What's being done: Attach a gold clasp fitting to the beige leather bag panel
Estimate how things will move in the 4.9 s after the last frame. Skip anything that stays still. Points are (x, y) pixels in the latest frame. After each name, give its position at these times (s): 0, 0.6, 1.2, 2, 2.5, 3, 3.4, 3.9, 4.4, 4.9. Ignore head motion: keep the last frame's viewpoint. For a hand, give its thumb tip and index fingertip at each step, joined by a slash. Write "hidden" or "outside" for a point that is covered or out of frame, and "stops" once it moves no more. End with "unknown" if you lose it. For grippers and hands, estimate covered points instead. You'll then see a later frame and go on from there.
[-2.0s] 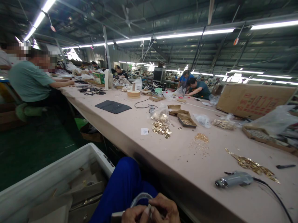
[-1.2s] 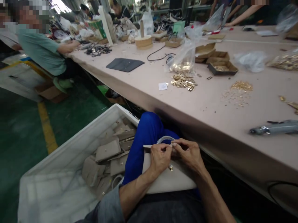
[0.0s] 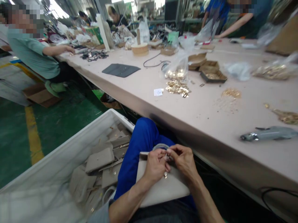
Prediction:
beige leather bag: (162, 181) (159, 163) (160, 170) (161, 181) stops
gold clasp fitting: hidden hidden (182, 93) (169, 151) (166, 152) stops
right hand: (170, 153)/(172, 156) (186, 102)/(187, 102) (188, 94)/(187, 95) (176, 152)/(174, 151) (169, 159)/(169, 161) (166, 161)/(168, 163) (169, 162)/(173, 154) (173, 155)/(173, 149) (171, 154)/(172, 152) (171, 153)/(172, 153)

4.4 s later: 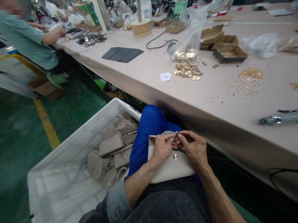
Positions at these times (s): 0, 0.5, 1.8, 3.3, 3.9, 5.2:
beige leather bag: (171, 160) (171, 161) (172, 162) (172, 162) (172, 163) (178, 162)
left hand: (180, 141)/(184, 137) (180, 141)/(184, 136) (181, 140)/(184, 137) (183, 145)/(187, 142) (182, 141)/(186, 141) (181, 141)/(183, 145)

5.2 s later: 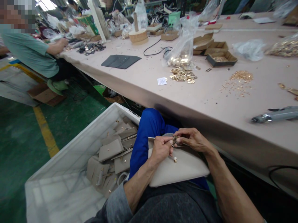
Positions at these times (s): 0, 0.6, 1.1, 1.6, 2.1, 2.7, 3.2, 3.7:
left hand: (179, 142)/(182, 146) (180, 142)/(183, 146) (179, 142)/(183, 142) (179, 143)/(183, 142) (180, 146)/(184, 144) (180, 146)/(182, 139) (179, 145)/(183, 144) (179, 146)/(183, 146)

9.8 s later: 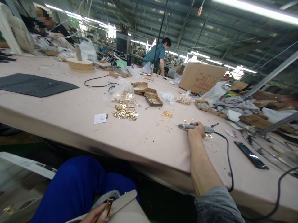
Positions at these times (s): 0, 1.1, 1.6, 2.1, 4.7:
grey electric screwdriver: hidden (197, 129) (197, 130) (197, 131) outside

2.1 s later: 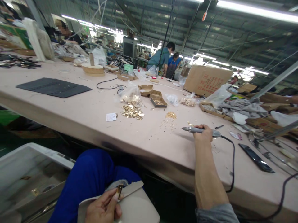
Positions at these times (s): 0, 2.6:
grey electric screwdriver: (201, 131) outside
right hand: (207, 126)/(213, 129) outside

